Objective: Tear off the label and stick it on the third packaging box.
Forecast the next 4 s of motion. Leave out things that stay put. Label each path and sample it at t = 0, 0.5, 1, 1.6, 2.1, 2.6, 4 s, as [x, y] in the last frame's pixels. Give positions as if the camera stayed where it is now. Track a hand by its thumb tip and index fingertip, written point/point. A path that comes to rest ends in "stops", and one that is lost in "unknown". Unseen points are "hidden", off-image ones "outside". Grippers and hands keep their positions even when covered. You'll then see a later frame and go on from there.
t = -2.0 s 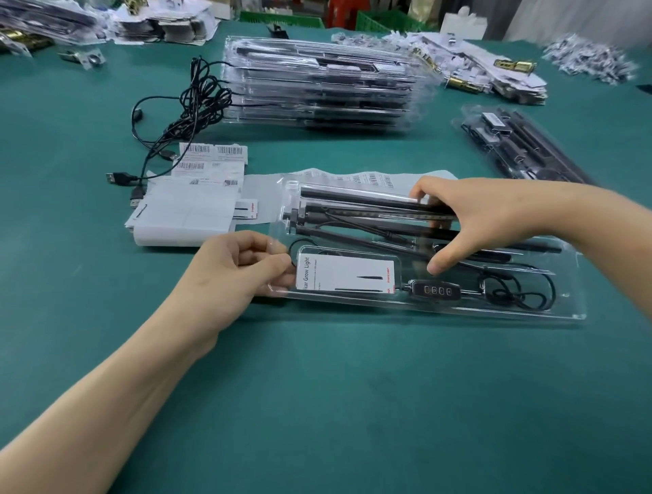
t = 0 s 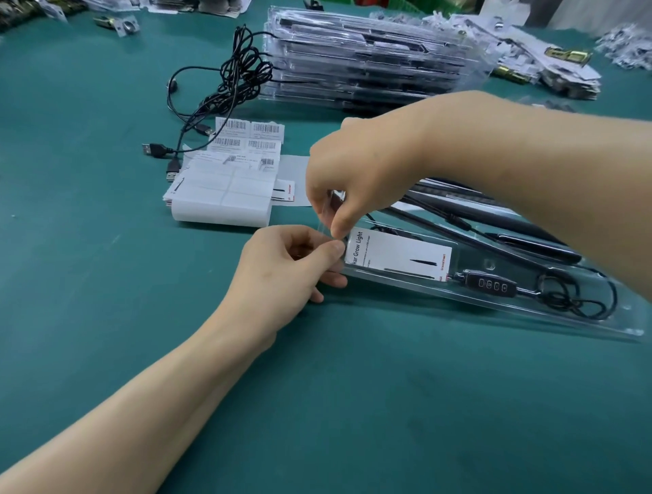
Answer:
clear blister package with grow light: [479, 260] [486, 258] [483, 260] [496, 246] [480, 262] [484, 263] [487, 261]
left hand: [336, 245]/[338, 258] [340, 240]/[345, 245] [337, 246]/[337, 257] [320, 231]/[315, 259] [302, 246]/[308, 245] [310, 246]/[319, 229] [306, 224]/[292, 240]

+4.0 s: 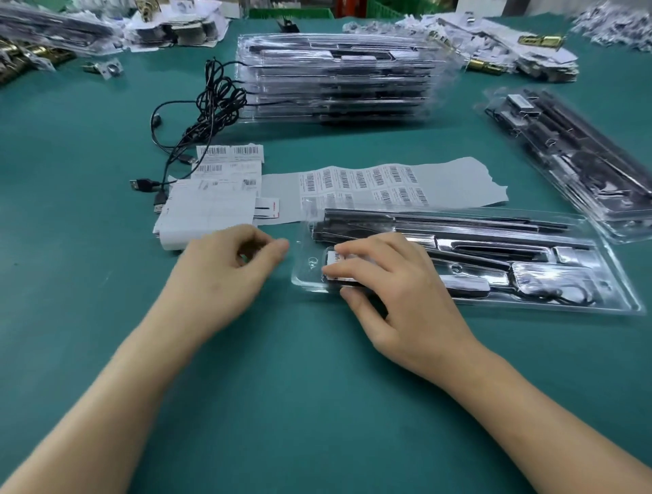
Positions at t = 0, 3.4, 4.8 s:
clear blister package with grow light: [464, 259] [430, 247] [406, 285]
left hand: [285, 242]/[275, 258] [282, 241]/[278, 243] [372, 259]/[371, 256]
right hand: [349, 288]/[333, 272] [290, 229]/[265, 183] [399, 240]/[396, 224]

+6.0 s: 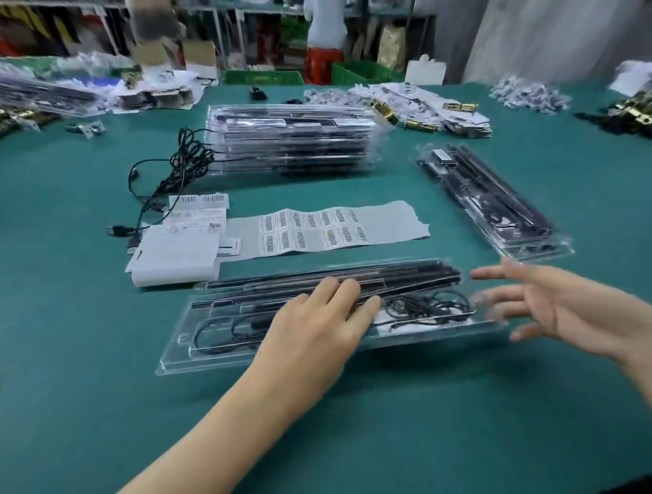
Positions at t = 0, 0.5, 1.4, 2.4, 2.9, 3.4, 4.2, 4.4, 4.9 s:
white barcode label backing strip: [326, 229] [326, 229] [326, 229] [364, 188] [350, 199] [343, 198] [341, 201] [342, 203] [345, 211]
left hand: [327, 332]/[364, 298] [367, 351]/[375, 320] [328, 224]/[330, 210] [348, 205]/[358, 195] [350, 218]/[354, 214] [355, 222]/[353, 216] [345, 220]/[349, 221] [352, 221]/[351, 223] [345, 226]/[349, 229]
right hand: [501, 258]/[466, 277] [428, 292]/[432, 271] [409, 222]/[397, 218] [389, 213]/[377, 236] [368, 214]/[349, 225] [366, 216]/[349, 222] [366, 216]/[350, 226] [364, 217]/[348, 226] [360, 220]/[346, 231]

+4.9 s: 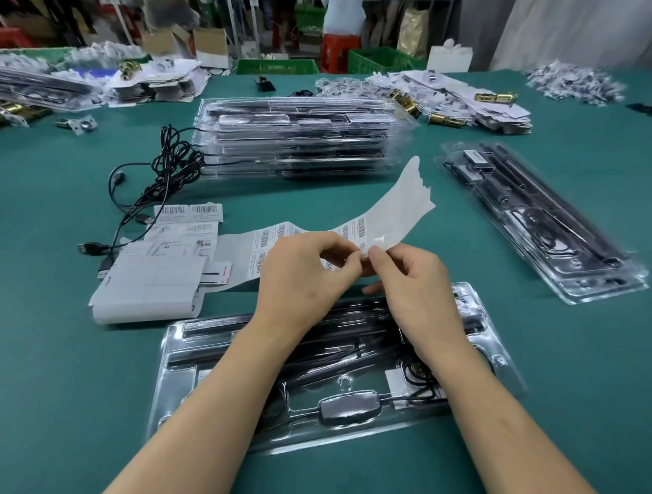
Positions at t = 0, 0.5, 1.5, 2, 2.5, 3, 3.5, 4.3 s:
white barcode label backing strip: [357, 230] [355, 227] [339, 251] stops
small barcode sticker: hidden hidden [313, 316] [282, 341] [250, 362] [233, 337] [258, 330] [217, 412]
left hand: [357, 254]/[361, 258] [346, 241]/[349, 249] [282, 325]/[275, 322] [239, 326]/[244, 320] [259, 337]/[257, 329] [229, 307]/[228, 309] [198, 289]/[201, 301] [216, 397]/[213, 387]
right hand: [375, 246]/[357, 260] [379, 246]/[361, 260] [328, 265]/[320, 317] [301, 321]/[307, 338] [269, 359]/[278, 353] [249, 352]/[252, 333] [276, 326]/[282, 346] [235, 385]/[256, 402]

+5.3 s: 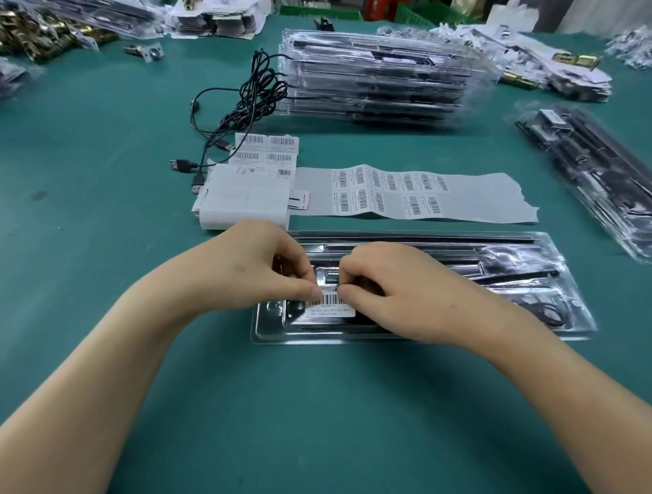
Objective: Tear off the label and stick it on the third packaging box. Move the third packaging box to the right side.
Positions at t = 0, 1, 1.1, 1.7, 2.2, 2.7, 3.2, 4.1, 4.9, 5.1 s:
clear blister package with grow light: [418, 287] [418, 287] [418, 287] [418, 287] [442, 296] [492, 293] outside outside [650, 163] [650, 163]
small barcode sticker: [330, 305] [327, 307] [327, 308] [329, 303] [594, 98] stops
clear blister package with grow light: [385, 52] [385, 52] [385, 52] [385, 52] [385, 52] [385, 52] [385, 52] [385, 52] [404, 51] [415, 51]
left hand: [325, 293]/[310, 296] [324, 302]/[309, 288] [323, 305]/[299, 269] [326, 301]/[325, 228] [340, 367]/[359, 232] [367, 321]/[376, 191] [367, 292]/[363, 198] [382, 261]/[383, 208] [392, 87]/[384, 53] [388, 90]/[388, 60]
right hand: [340, 286]/[355, 302] [330, 290]/[361, 296] [324, 294]/[372, 287] [341, 283]/[387, 266] [437, 300]/[435, 242] [526, 289]/[525, 270] outside [596, 119]/[613, 109] [441, 191]/[439, 180] [441, 191]/[439, 179]

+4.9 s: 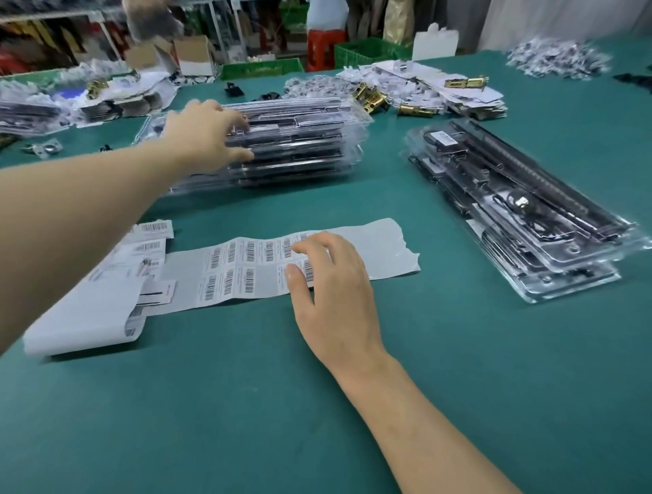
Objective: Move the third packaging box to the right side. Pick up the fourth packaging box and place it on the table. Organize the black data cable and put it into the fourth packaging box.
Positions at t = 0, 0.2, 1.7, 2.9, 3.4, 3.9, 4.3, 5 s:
clear blister package with grow light: [265, 117] [274, 116] [233, 266] [337, 384] [334, 387] [334, 377] [338, 369] [340, 374]
left hand: [257, 155]/[246, 123] [250, 159]/[249, 129] [150, 299]/[222, 255] [149, 472]/[153, 453] [147, 484]/[147, 473] outside/[158, 488] outside [205, 378]/[193, 377]
right hand: [297, 265]/[301, 250] [300, 263]/[303, 247] [265, 319]/[244, 300] [247, 446]/[259, 412] [237, 442]/[269, 427] [208, 460]/[241, 390] [209, 458]/[243, 376] [214, 412]/[225, 399]

